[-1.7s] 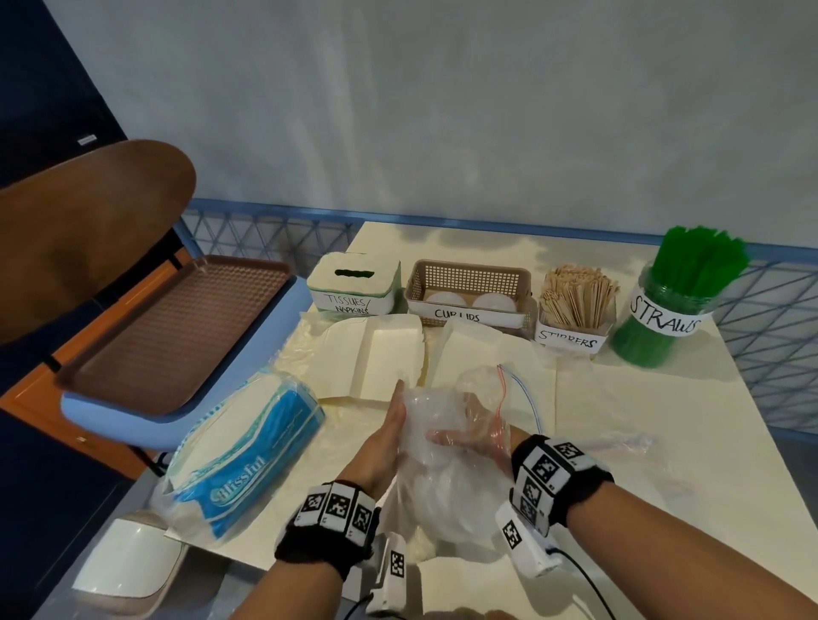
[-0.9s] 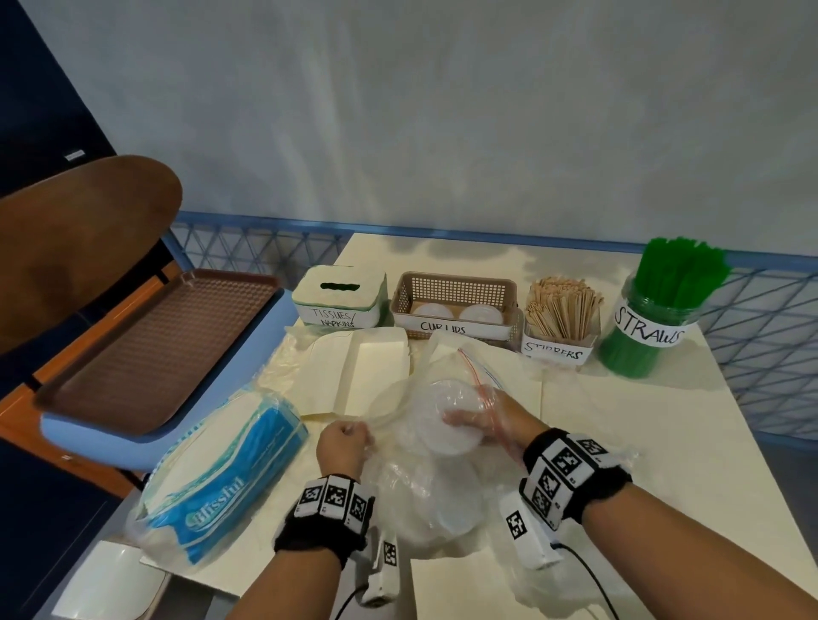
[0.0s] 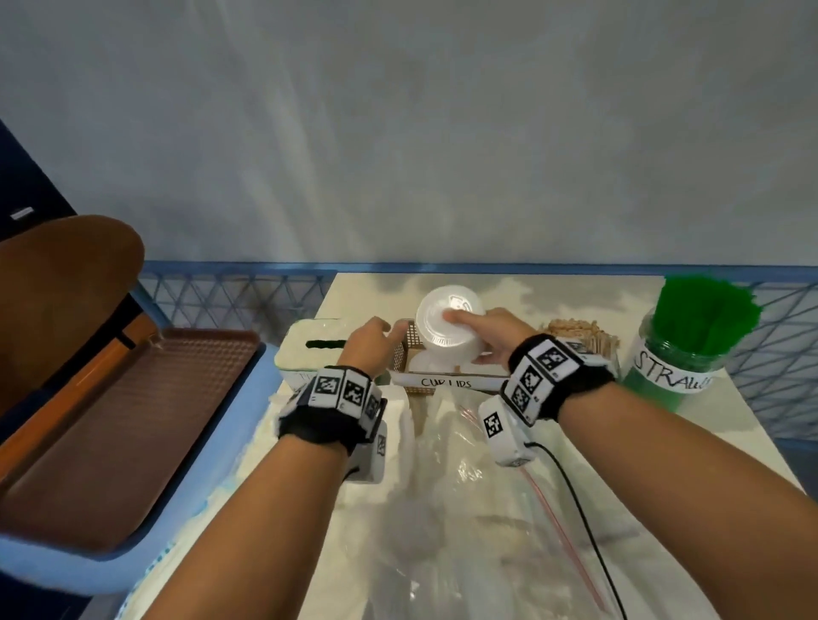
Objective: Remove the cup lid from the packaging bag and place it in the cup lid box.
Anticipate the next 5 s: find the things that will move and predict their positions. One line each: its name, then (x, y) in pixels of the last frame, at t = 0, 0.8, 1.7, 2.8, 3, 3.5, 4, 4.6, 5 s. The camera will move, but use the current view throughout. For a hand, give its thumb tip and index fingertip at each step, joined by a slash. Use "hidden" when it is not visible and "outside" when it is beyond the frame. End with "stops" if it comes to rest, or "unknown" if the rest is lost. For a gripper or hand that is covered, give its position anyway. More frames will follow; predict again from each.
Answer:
clear zip bag with red seal: (479, 524) (479, 524) (479, 524) (459, 523) (461, 520) (457, 532) (460, 529) (457, 535) (466, 536)
stack of white cup lids: (450, 320) (426, 349) stops
stack of white cup lids: (462, 611) (462, 611) (462, 611) (457, 603) (456, 605) (444, 586) (471, 563) (565, 447) (536, 363)
left hand: (406, 318)/(390, 325) (401, 342)/(383, 350) (389, 350)/(369, 344) (417, 539)/(395, 559) (420, 542)/(412, 548) (398, 526)/(400, 531) (377, 527)/(376, 548) (383, 534)/(346, 547) (398, 359)/(350, 327)
right hand: (439, 312)/(462, 321) (416, 343)/(439, 357) (500, 360)/(492, 358) (464, 608)/(457, 560) (450, 614)/(450, 567) (455, 615)/(446, 539) (465, 581)/(472, 519) (565, 440)/(561, 426) (536, 356)/(541, 343)

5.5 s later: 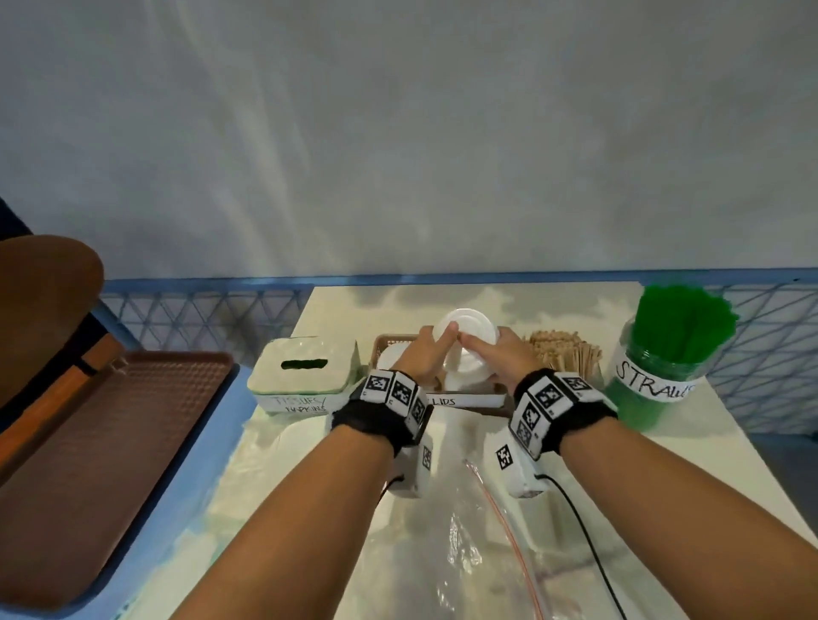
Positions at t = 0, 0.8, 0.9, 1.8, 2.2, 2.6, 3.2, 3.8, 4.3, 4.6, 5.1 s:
clear zip bag with red seal: (458, 550) (458, 550) (458, 550) (458, 550) (434, 594) (448, 607) (478, 460) (498, 453) (543, 448) (543, 444) (497, 439)
stack of white cup lids: (465, 343) (465, 365) stops
left hand: (457, 318)/(442, 333) (457, 349)/(440, 356) (456, 354)/(446, 363) (448, 355)/(445, 332) (447, 463)/(415, 457) (456, 480)/(455, 484) (367, 461)/(366, 455) (370, 400)/(376, 408) (532, 475)/(501, 409) (457, 422)/(455, 434) (433, 399)/(448, 417)
right hand: (451, 331)/(472, 335) (476, 349)/(483, 348) (473, 360)/(485, 346) (470, 381)/(477, 334) (479, 578)/(476, 522) (456, 557)/(453, 508) (559, 441)/(544, 443) (614, 448)/(638, 407) (637, 397)/(640, 394) (676, 389)/(671, 400) (627, 486)/(617, 451)

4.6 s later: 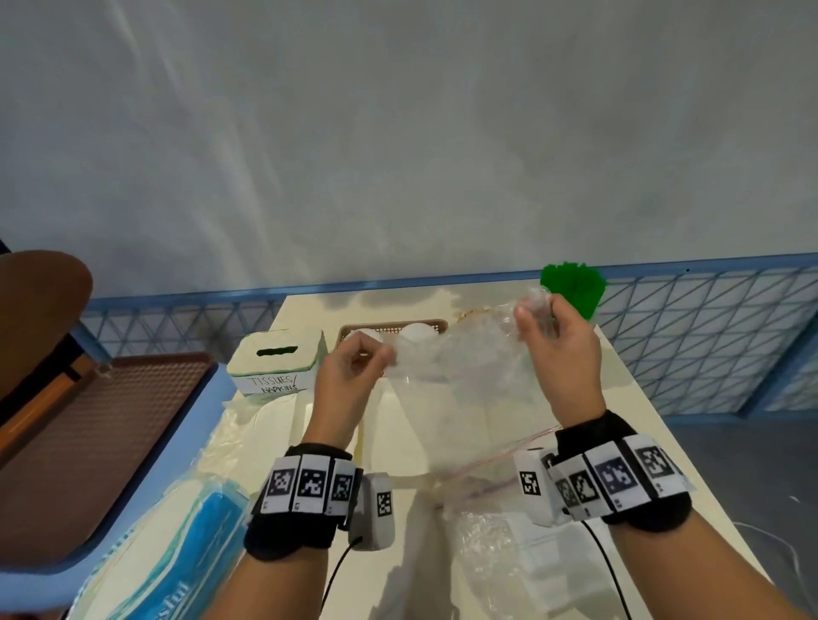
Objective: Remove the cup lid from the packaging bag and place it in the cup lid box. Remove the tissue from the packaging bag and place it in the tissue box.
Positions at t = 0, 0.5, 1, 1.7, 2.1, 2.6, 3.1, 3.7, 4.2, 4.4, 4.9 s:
clear zip bag with red seal: (470, 390) (437, 390) (504, 374) (534, 548) (517, 548) (519, 548) (520, 546) (519, 550) (532, 530) stops
white slotted tissue box lid: (276, 350) (276, 350) (276, 350) (276, 350) (276, 350) (276, 350) (276, 350) (276, 350) (276, 350) (281, 350) (294, 356)
left hand: (386, 350)/(385, 357) (368, 332)/(377, 341) (437, 388)/(436, 380) (456, 530)/(453, 575) (443, 524)/(429, 528) (513, 537)/(485, 492) (530, 548)/(490, 494) (481, 559)/(457, 506) (304, 354)/(302, 359) (246, 348)/(224, 348) (250, 364)/(240, 374)
right hand: (522, 307)/(525, 318) (500, 378)/(498, 362) (587, 364)/(580, 349) (602, 506)/(612, 517) (594, 511)/(599, 515) (511, 547)/(506, 492) (537, 557)/(516, 496) (542, 549)/(552, 485) (384, 405)/(384, 389) (312, 379)/(324, 361) (290, 368)/(310, 357)

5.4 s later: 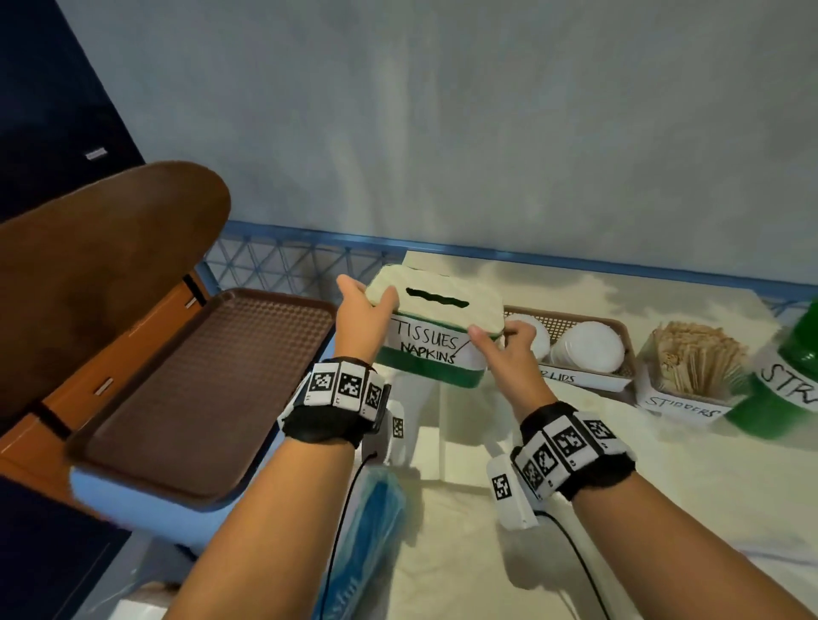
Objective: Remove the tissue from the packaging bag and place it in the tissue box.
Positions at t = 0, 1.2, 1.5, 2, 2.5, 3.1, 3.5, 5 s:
green labelled tissue box: (431, 343) (496, 597) (501, 587) (502, 605) (505, 568) stops
white slotted tissue box lid: (436, 298) (490, 529) (490, 519) (494, 517) (504, 499) (649, 505) (682, 577) (686, 597)
blue and clear tissue packaging bag: (360, 537) (360, 537) (360, 537) (360, 537) (360, 537) (360, 537) (360, 537) (344, 597)
stack of white tissues: (305, 543) (305, 543) (305, 543) (305, 543) (305, 543) (305, 543) (305, 543) (327, 551)
left hand: (391, 288)/(368, 288) (432, 554)/(426, 509) (418, 527)/(442, 510) (418, 519)/(443, 516) (475, 484)/(470, 468) (619, 517)/(616, 492) (631, 588)/(614, 549) (320, 575)/(301, 584)
right hand: (470, 327)/(495, 320) (530, 594)/(519, 525) (482, 551)/(479, 539) (485, 538)/(492, 552) (504, 537)/(512, 513) (711, 536)/(730, 501) (746, 604)/(751, 562) (332, 543)/(334, 480)

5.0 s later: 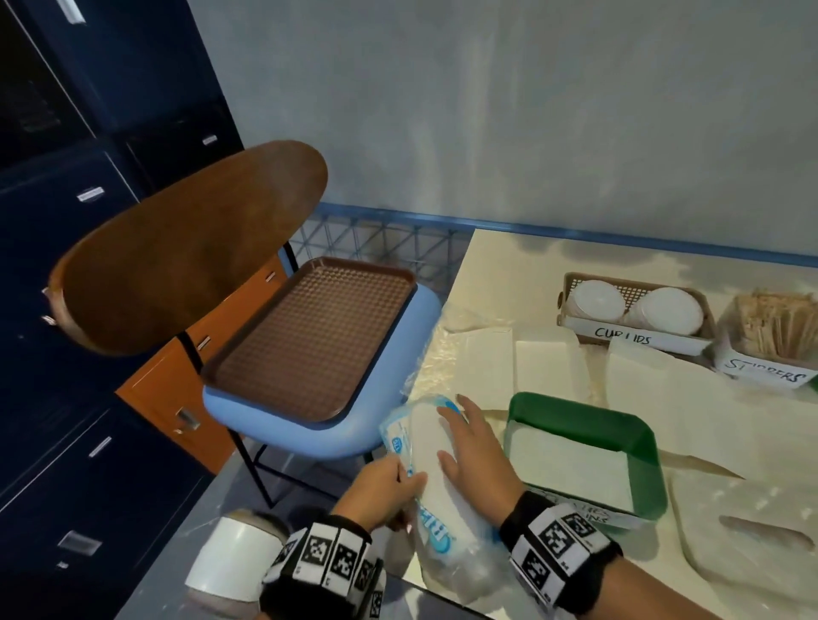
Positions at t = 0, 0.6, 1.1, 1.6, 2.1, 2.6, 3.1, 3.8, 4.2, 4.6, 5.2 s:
blue and clear tissue packaging bag: (441, 499) (446, 496) (444, 494) (447, 481) (452, 497) (481, 519) (478, 453) stops
stack of white tissues: (432, 454) (441, 458) (440, 459) (444, 449) (447, 441) (470, 427) (469, 368) (597, 441) (595, 451) (590, 458) (600, 460)
left hand: (423, 475)/(408, 479) (419, 432)/(416, 400) (408, 414)/(410, 399) (399, 416)/(398, 420) (378, 419)/(381, 422) (470, 439)/(458, 404) (449, 347)/(452, 326) (540, 401)/(514, 360) (539, 424)/(546, 376) (549, 482)/(558, 440) (563, 428)/(562, 392)
right hand: (437, 446)/(436, 399) (432, 450)/(468, 422) (426, 451)/(445, 418) (431, 443)/(444, 412) (444, 457)/(446, 414) (455, 452)/(460, 405) (487, 420)/(502, 380) (636, 424)/(647, 419) (638, 445)/(637, 412) (628, 449)/(640, 414) (655, 472)/(632, 419)

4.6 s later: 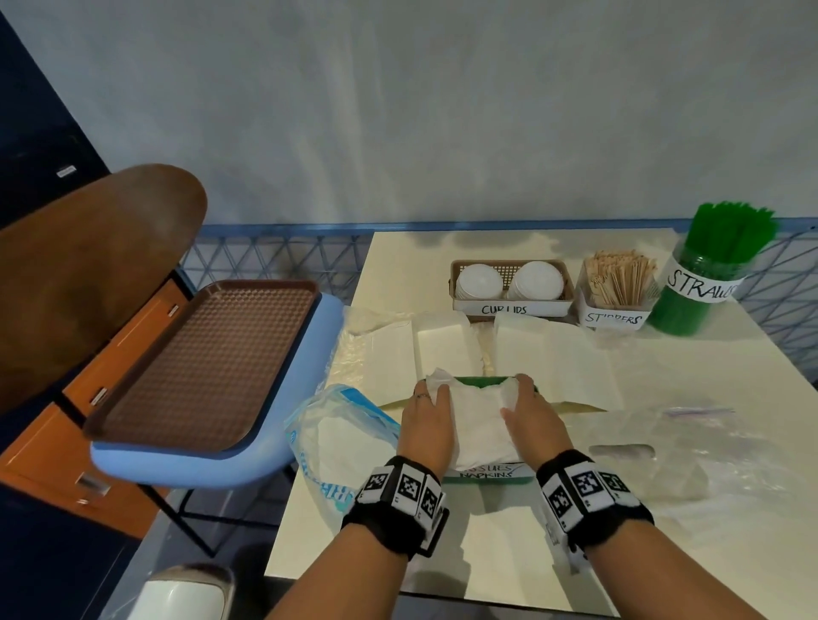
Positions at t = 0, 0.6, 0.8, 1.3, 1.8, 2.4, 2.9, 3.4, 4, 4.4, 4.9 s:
blue and clear tissue packaging bag: (340, 444) (340, 444) (340, 444) (340, 444) (340, 444) (340, 444) (340, 444) (340, 444) (340, 444) (327, 465) (291, 451)
smaller stack of white tissues: (348, 450) (348, 450) (348, 450) (348, 450) (348, 450) (348, 450) (348, 450) (348, 450) (348, 450) (325, 450) (284, 428)
left hand: (447, 453)/(452, 413) (452, 401)/(450, 369) (449, 396)/(439, 375) (439, 412)/(456, 366) (469, 440)/(472, 419) (477, 439)/(466, 429) (431, 432)/(447, 430) (436, 445)/(448, 409) (338, 417)/(302, 369) (328, 429)/(300, 401) (300, 387)/(313, 388)
right hand: (508, 407)/(515, 374) (529, 421)/(507, 379) (536, 421)/(515, 378) (487, 426)/(482, 400) (500, 434)/(492, 421) (506, 432)/(499, 421) (512, 444)/(502, 442) (522, 440)/(512, 437) (358, 444)/(357, 417) (350, 478)/(369, 424) (321, 448)/(336, 414)

